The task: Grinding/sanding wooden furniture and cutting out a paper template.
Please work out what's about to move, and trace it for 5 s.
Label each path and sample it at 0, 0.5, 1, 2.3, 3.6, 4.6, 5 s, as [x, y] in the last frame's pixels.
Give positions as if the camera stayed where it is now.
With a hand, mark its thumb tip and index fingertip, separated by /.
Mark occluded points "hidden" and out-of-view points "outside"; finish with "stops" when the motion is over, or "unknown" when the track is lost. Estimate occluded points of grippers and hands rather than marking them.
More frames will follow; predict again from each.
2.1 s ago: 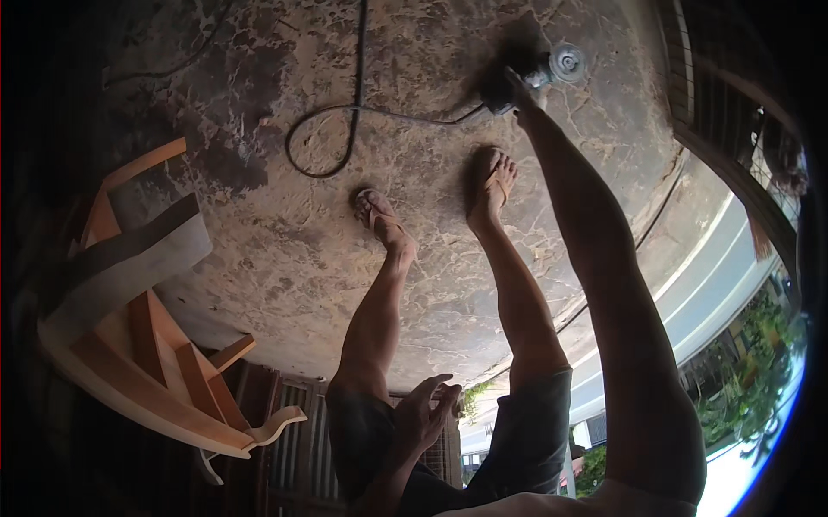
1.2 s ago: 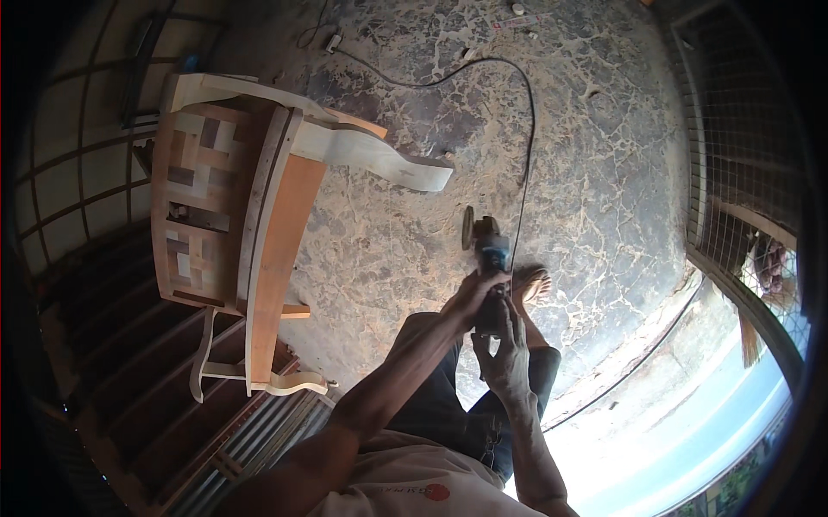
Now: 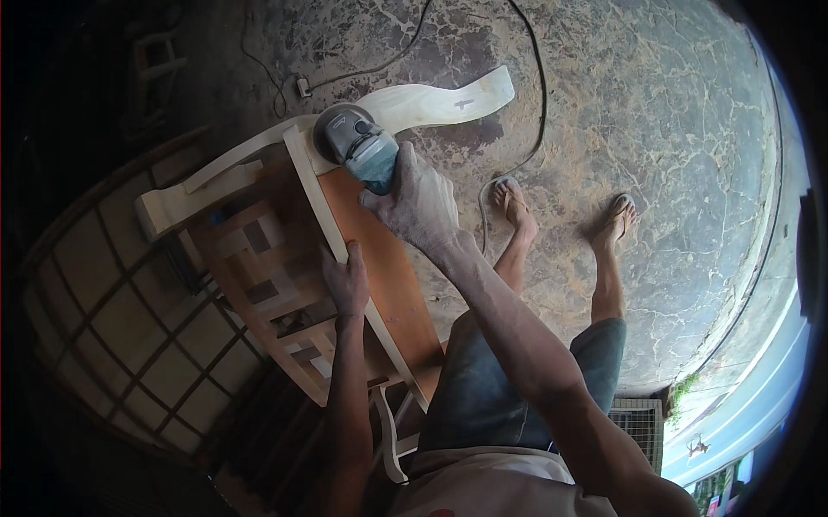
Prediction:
corded teal angle grinder: [376, 165] [357, 171] [349, 152] [371, 137] [347, 178] [458, 121] [419, 234]
left hand: [357, 239]/[342, 231] [356, 241]/[339, 233] [358, 242]/[340, 230] [364, 241]/[345, 229] [365, 243]/[331, 220] [364, 240]/[344, 227] [361, 234]/[342, 214]
right hand: [373, 195]/[403, 167] [364, 205]/[389, 174] [352, 185]/[383, 158] [397, 165]/[420, 135] [379, 203]/[409, 175] [458, 145]/[489, 133] [439, 245]/[452, 206]

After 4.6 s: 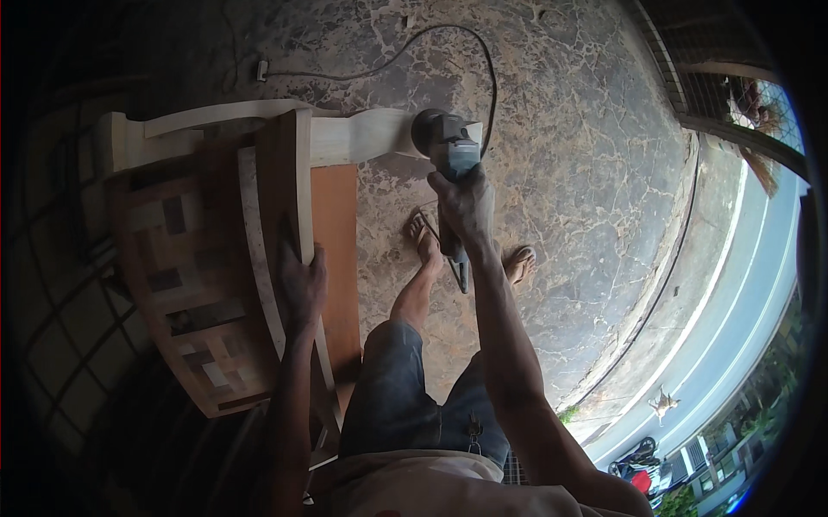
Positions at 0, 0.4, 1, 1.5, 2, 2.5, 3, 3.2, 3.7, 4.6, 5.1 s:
corded teal angle grinder: [455, 163] [395, 240] [376, 203] [364, 206] [373, 240] [377, 238] [375, 237] [379, 239] [385, 236] [387, 231] [455, 278]
left hand: [316, 245]/[292, 228] [308, 238]/[290, 213] [294, 234]/[292, 218] [295, 234]/[293, 218] [297, 232]/[289, 220] [293, 232]/[285, 219] [289, 232]/[277, 219] [286, 231]/[272, 219] unknown
right hand: [434, 179]/[457, 176] [389, 264]/[405, 231] [379, 230]/[394, 201] [368, 232]/[382, 198] [381, 262]/[392, 229] [383, 260]/[395, 227] [378, 262]/[391, 230] [379, 264]/[392, 237] [383, 215]/[371, 225] [382, 213]/[369, 226] [449, 272]/[442, 273]

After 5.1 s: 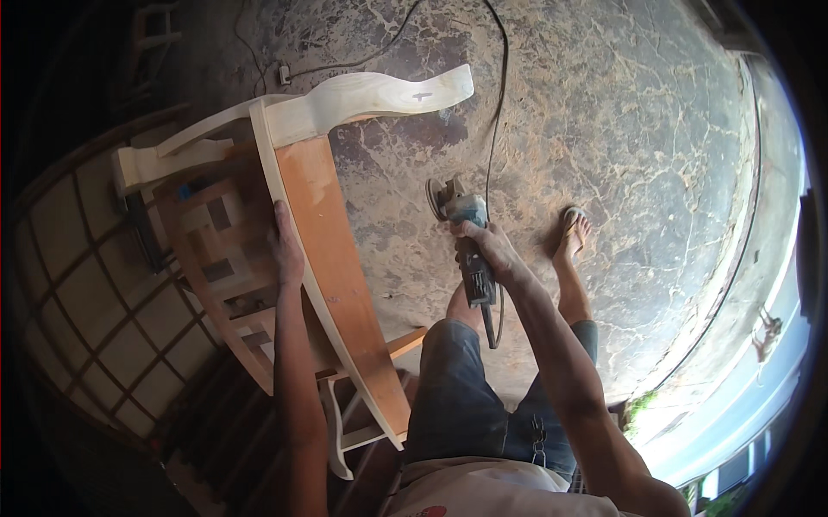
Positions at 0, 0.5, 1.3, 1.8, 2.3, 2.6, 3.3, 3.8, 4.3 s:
corded teal angle grinder: [470, 239] [478, 190] [401, 143] [380, 129] [388, 123] [392, 129] [458, 163] [392, 136] [384, 131]
left hand: [280, 209]/[280, 199] [290, 203]/[285, 197] [388, 144]/[401, 124] [367, 122]/[373, 106] [381, 119]/[398, 95] [381, 127]/[405, 104] [453, 159]/[477, 139] [389, 131]/[420, 112] [381, 119]/[422, 97]
right hand: [457, 231]/[458, 235] [499, 209]/[473, 170] [452, 147]/[397, 123] [426, 128]/[370, 104] [441, 126]/[389, 96] [439, 133]/[388, 105] [493, 185]/[469, 141] [429, 163]/[415, 124] [409, 161]/[405, 120]

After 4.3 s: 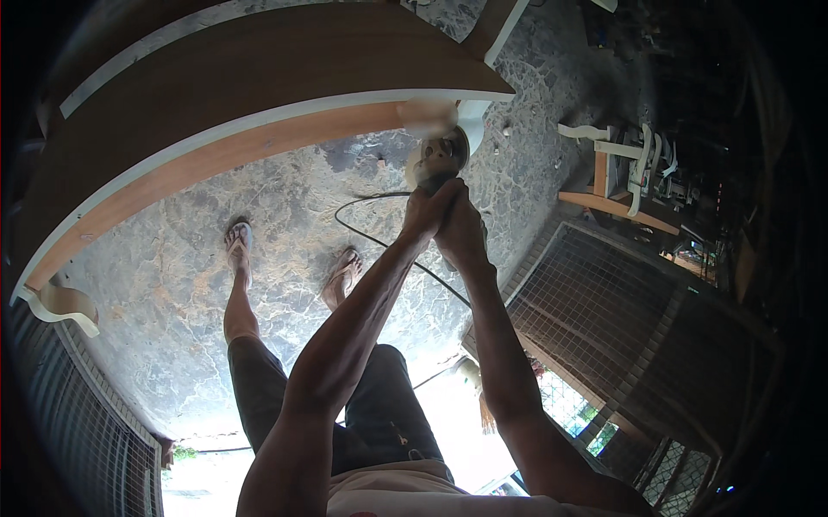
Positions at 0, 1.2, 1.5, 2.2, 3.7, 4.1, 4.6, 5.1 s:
corded teal angle grinder: [437, 172] [390, 251] [360, 247] [370, 185] [388, 147] [385, 162] [390, 147] [387, 144]
left hand: [457, 181]/[449, 194] [419, 261]/[401, 251] [369, 288]/[350, 261] [440, 73]/[452, 65] [452, 77]/[453, 69] [453, 78]/[458, 68] [471, 77]/[454, 65] [471, 75]/[455, 65]
right hand: [427, 203]/[451, 196] [396, 281]/[406, 263] [348, 273]/[370, 256] [369, 177]/[359, 182] [395, 135]/[375, 147] [391, 149]/[368, 162] [382, 136]/[374, 155] [370, 139]/[369, 155]

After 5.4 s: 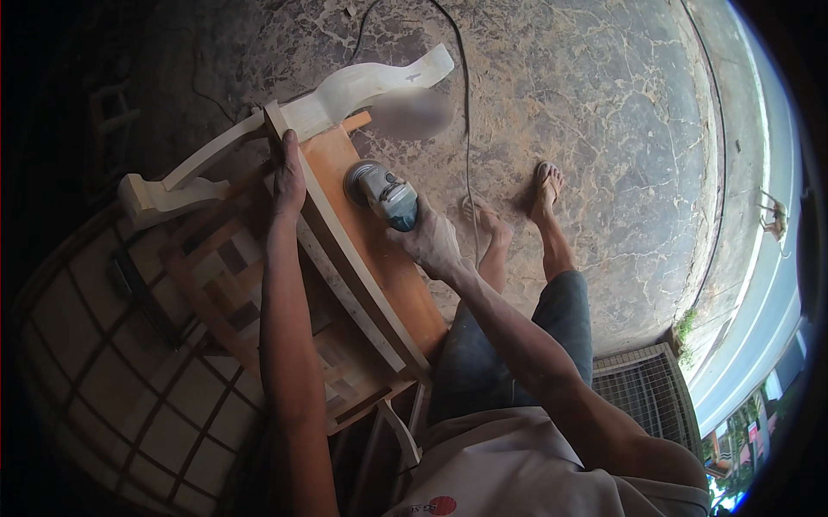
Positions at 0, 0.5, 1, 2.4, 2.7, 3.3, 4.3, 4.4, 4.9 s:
corded teal angle grinder: [399, 207] [511, 202] [489, 185] [419, 245] [403, 222] [393, 231] [335, 132] [332, 126] [346, 133]
left hand: [282, 133]/[285, 128] [288, 131]/[291, 125] [388, 286]/[366, 284] [415, 350]/[407, 364] [410, 356]/[409, 371] [407, 350]/[405, 371] [410, 352]/[403, 370] [410, 353]/[403, 371] [407, 352]/[396, 372]
right hand: [391, 232]/[411, 205] [529, 188]/[492, 192] [484, 208]/[480, 183] [434, 240]/[403, 227] [425, 221]/[400, 208] [422, 237]/[391, 211] [363, 143]/[335, 125] [360, 135]/[330, 122] [371, 155]/[342, 132]

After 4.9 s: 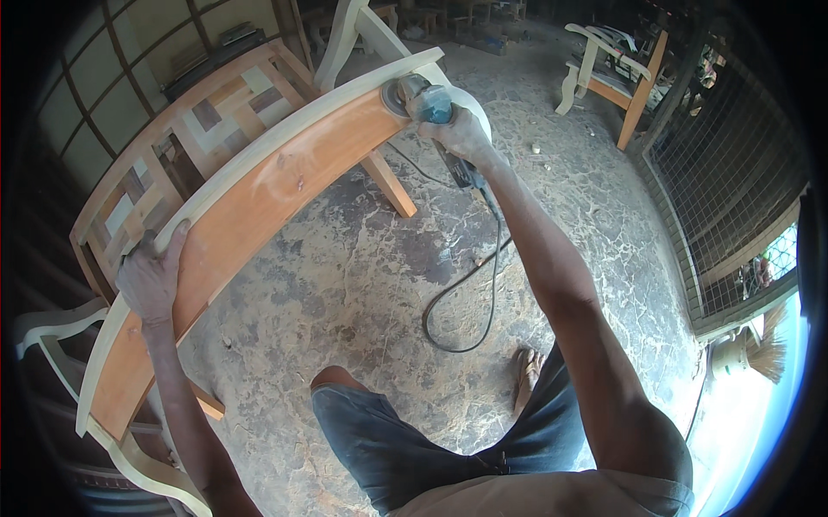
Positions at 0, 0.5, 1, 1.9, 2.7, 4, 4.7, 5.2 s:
corded teal angle grinder: [433, 109] [421, 130] [402, 146] [417, 146] [445, 137] [458, 238] [418, 295] [398, 294]
left hand: [184, 226]/[152, 234] [186, 226]/[155, 241] [185, 226]/[152, 235] [183, 225]/[151, 235] [181, 226]/[150, 238] [337, 291]/[309, 246] [417, 310]/[419, 317] [428, 320]/[406, 311]
right hand: [420, 135]/[429, 115] [405, 157]/[424, 135] [388, 176]/[407, 149] [411, 174]/[429, 147] [430, 161]/[447, 144] [459, 214]/[444, 221] [425, 278]/[407, 287] [397, 301]/[395, 305]

